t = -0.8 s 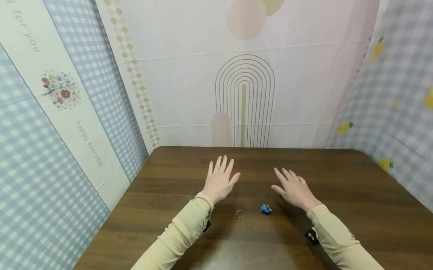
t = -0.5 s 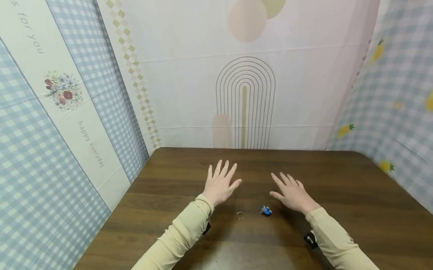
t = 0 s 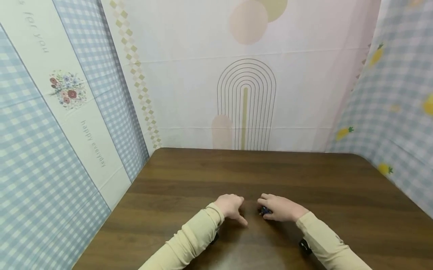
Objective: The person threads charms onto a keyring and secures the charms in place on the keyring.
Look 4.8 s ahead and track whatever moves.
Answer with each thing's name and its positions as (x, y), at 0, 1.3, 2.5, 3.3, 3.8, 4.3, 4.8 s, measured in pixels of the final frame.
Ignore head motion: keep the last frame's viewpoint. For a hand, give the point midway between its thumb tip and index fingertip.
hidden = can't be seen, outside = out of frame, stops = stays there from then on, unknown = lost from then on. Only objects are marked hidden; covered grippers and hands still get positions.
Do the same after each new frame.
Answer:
metal keyring: hidden (243, 212) (254, 185) (255, 183) (256, 184) (253, 183) (251, 179)
small blue charm: (265, 211) (267, 220) (265, 195) (265, 192) (264, 192) (260, 193) (257, 194)
left hand: (244, 216) (247, 210) (256, 185) (258, 184) (258, 185) (257, 182) (253, 176)
right hand: (261, 212) (261, 215) (261, 186) stops

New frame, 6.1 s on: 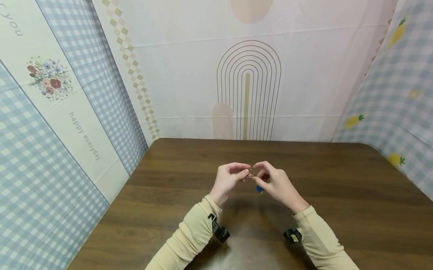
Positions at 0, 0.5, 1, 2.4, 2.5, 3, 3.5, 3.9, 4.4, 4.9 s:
metal keyring: (252, 172) (249, 180) (250, 179) (250, 178) (250, 178) (248, 183) (244, 186) (244, 187) (255, 179) (257, 176)
small blue charm: (260, 189) (259, 192) (259, 193) (260, 192) (260, 192) (257, 197) (254, 201) (254, 202) (264, 190) (268, 186)
left hand: (251, 169) (252, 175) (251, 177) (250, 175) (250, 175) (249, 180) (246, 182) (246, 183) (255, 175) (257, 173)
right hand: (255, 174) (253, 181) (253, 179) (254, 180) (254, 180) (251, 186) (248, 189) (248, 188) (258, 178) (261, 176)

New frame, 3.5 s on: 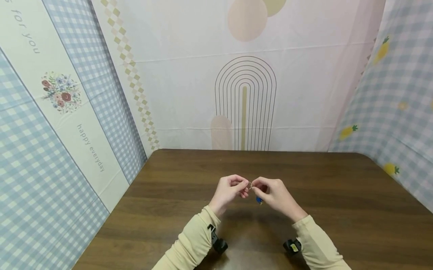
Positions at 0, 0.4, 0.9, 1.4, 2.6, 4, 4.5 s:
metal keyring: (249, 186) (249, 187) (258, 179) (260, 177) (259, 174) (261, 177) (260, 172)
small blue charm: (259, 200) (260, 200) (268, 189) (271, 185) (271, 186) (275, 186) (275, 184)
left hand: (250, 183) (251, 183) (258, 176) (259, 174) (259, 171) (262, 171) (260, 169)
right hand: (253, 188) (253, 188) (261, 178) (264, 176) (265, 176) (266, 177) (265, 172)

